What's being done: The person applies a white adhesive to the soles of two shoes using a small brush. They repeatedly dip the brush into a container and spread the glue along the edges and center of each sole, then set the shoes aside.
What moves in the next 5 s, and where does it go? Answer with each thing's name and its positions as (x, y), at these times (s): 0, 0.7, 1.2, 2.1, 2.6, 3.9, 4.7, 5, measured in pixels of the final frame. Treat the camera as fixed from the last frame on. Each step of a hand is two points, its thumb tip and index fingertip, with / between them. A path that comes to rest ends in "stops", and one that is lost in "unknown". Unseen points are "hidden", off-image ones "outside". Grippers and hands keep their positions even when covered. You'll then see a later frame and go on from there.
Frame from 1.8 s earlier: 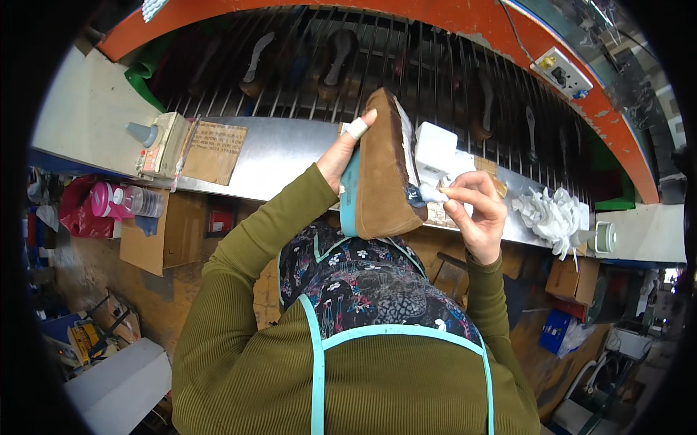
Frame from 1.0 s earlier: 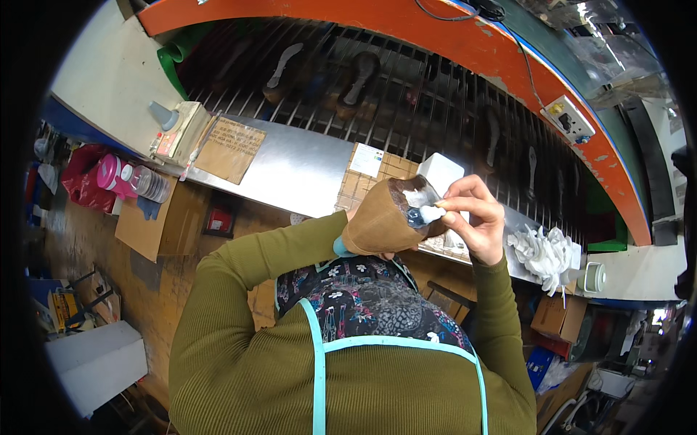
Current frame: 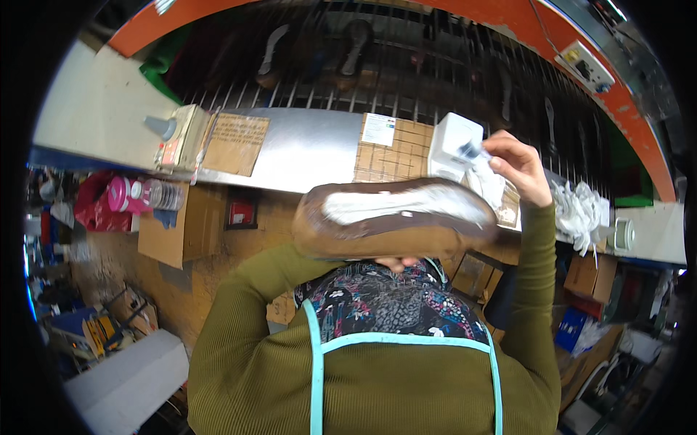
brown suede shoe on a teal last: (394, 220) (327, 139) (393, 150) (406, 156) (337, 137) (339, 134) (407, 129) (398, 140)
small white brush with dark bristles: (484, 154) (464, 193) (500, 127) (506, 98) (480, 193) (474, 205) stops
white sole-shaped filler sheet: hidden (491, 175) (491, 175) (491, 175) (491, 175) (491, 175) (433, 180) (409, 143)
left hand: (407, 207)/(426, 217) (301, 131)/(334, 126) (357, 124)/(399, 119) (370, 120)/(409, 117) (323, 126)/(347, 122) (311, 119)/(340, 111) (368, 95)/(423, 80) (358, 104)/(403, 83)
right hand: (489, 167)/(483, 155) (465, 199)/(465, 203) (484, 147)/(488, 139) (482, 121)/(489, 115) (467, 205)/(469, 204) (498, 200)/(503, 201) (456, 142)/(458, 133) (432, 88)/(434, 83)

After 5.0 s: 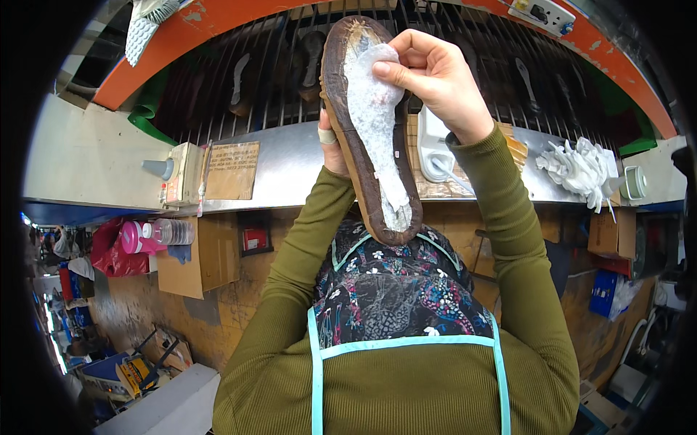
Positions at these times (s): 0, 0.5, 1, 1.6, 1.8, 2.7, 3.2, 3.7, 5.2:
brown suede shoe on a teal last: (368, 130) (359, 124) (356, 122) (383, 137) (405, 136) (367, 142) (365, 142) (400, 145) (356, 124)
small white brush with dark bristles: (453, 177) (453, 177) (453, 177) (453, 177) (454, 175) (455, 168) (461, 184) (425, 119) (397, 92)
white sole-shaped filler sheet: (377, 130) (366, 121) (364, 120) (386, 122) (408, 127) (363, 134) (364, 133) (404, 132) (362, 135)
left hand: (318, 106)/(362, 76) (309, 110)/(354, 84) (309, 106)/(353, 85) (339, 112)/(381, 94) (359, 107)/(397, 92) (320, 123)/(357, 114) (314, 123)/(361, 107) (347, 113)/(397, 104) (312, 125)/(355, 107)
right hand: (376, 71)/(380, 65) (362, 64)/(375, 56) (357, 66)/(382, 30) (401, 176)/(430, 104) (438, 98)/(424, 76) (465, 179)/(464, 175) (465, 181)/(460, 187) (455, 136)/(456, 124) (422, 96)/(427, 89)

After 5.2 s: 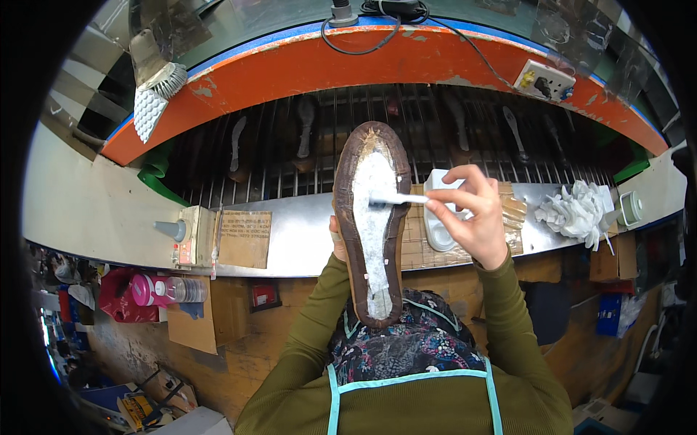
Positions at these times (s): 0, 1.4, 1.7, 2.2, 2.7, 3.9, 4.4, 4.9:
brown suede shoe on a teal last: (372, 223) hidden (376, 125) stops
brown suede shoe on a teal last: (458, 125) (458, 125) (458, 125) (464, 121) (532, 194) (292, 251) (297, 272) (389, 270)
small white brush with dark bristles: (412, 199) (454, 249) (469, 236) (469, 236) (469, 236) (455, 244) (460, 241) (462, 251)
left hand: (329, 215)/(366, 189) (355, 207)/(366, 205) (336, 237)/(338, 230) (403, 215)/(394, 186) (441, 208)/(459, 162) (307, 298)/(286, 233) (340, 264)/(305, 227) (351, 244)/(335, 196)
right hand: (433, 194)/(437, 185) (457, 250)/(463, 247) (463, 168)/(471, 165) (445, 127)/(462, 112) (532, 232)/(547, 206) (456, 256)/(458, 244) (468, 246)/(468, 245) (466, 251)/(462, 257)

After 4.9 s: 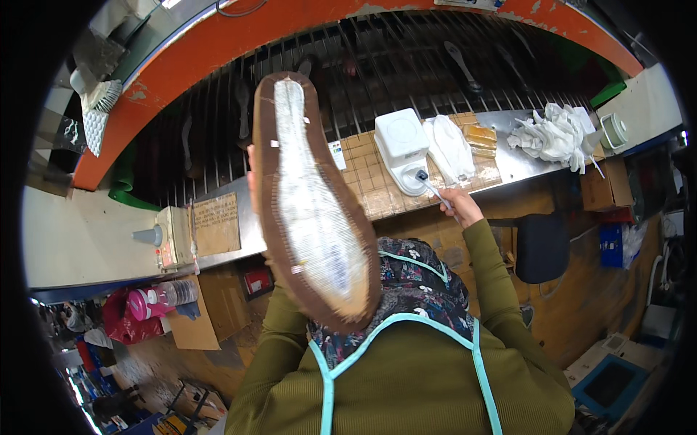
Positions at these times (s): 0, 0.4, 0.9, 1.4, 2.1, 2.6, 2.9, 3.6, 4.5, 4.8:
brown suede shoe on a teal last: (310, 201) (333, 163) (328, 174) (330, 170) (340, 169) (350, 167) (347, 168) (339, 163) (351, 177) (348, 179)
small white brush with dark bristles: (435, 190) (414, 178) (352, 118) (358, 106) (395, 190) (408, 200) (393, 177) (399, 177) (375, 166) (346, 152)
left hand: (283, 190)/(267, 150) (317, 166)/(296, 156) (316, 186)/(292, 153) (322, 174)/(314, 174) (338, 160)/(315, 152) (351, 158)/(312, 132) (350, 160)/(314, 135) (335, 155)/(302, 126) (371, 206)/(337, 157) (385, 229)/(366, 176)
right hand: (439, 188)/(436, 196) (431, 189)/(428, 171) (370, 133)/(363, 113) (373, 114)/(363, 97) (408, 191)/(399, 177) (418, 209)/(409, 195) (406, 189)/(401, 174) (413, 183)/(406, 171) (383, 172)/(374, 157) (351, 155)/(340, 143)

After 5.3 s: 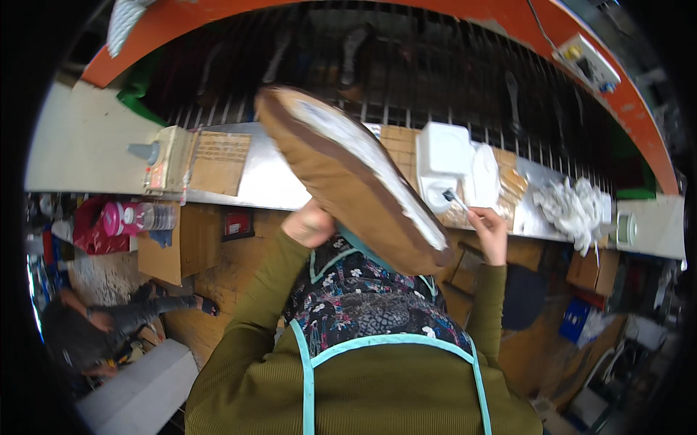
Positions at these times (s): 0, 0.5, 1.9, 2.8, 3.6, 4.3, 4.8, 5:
brown suede shoe on a teal last: (354, 183) (310, 179) (389, 172) (393, 181) (401, 184) (373, 166) (361, 164) (360, 159)
small white brush with dark bristles: (460, 203) (450, 200) (446, 77) (445, 141) (445, 187) (427, 207) (413, 160) (407, 178)
left hand: (319, 223)/(352, 176) (255, 146)/(330, 131) (376, 212)/(379, 144) (370, 168)/(392, 144) (379, 164)/(406, 150) (345, 156)/(365, 132) (341, 164)/(350, 127) (338, 154)/(350, 121)
right hand: (468, 211)/(468, 209) (458, 207)/(458, 207) (466, 101)/(470, 89) (463, 154)/(466, 142) (469, 186)/(473, 175) (440, 222)/(440, 210) (432, 178)/(434, 165) (428, 195)/(426, 181)

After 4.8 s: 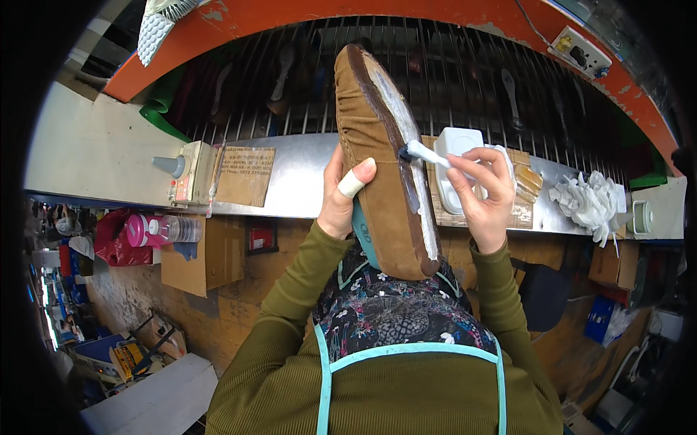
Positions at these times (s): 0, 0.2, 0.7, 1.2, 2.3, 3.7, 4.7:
brown suede shoe on a teal last: (386, 163) (384, 159) (393, 161) (408, 174) (395, 238) (382, 173) (413, 170)
small white brush with dark bristles: (432, 157) (428, 174) (449, 220) (462, 222) (404, 216) (469, 212) (457, 163)
left hand: (369, 162)/(373, 132) (366, 153)/(373, 125) (375, 135)/(383, 119) (392, 127)/(413, 133) (409, 240)/(423, 247) (352, 153)/(380, 151) (383, 145)/(412, 145)
right hand: (451, 172)/(452, 159) (449, 189)/(446, 176) (463, 227)/(462, 215) (477, 228)/(477, 216) (413, 209)/(401, 197) (477, 212)/(476, 217) (472, 179)/(474, 169)

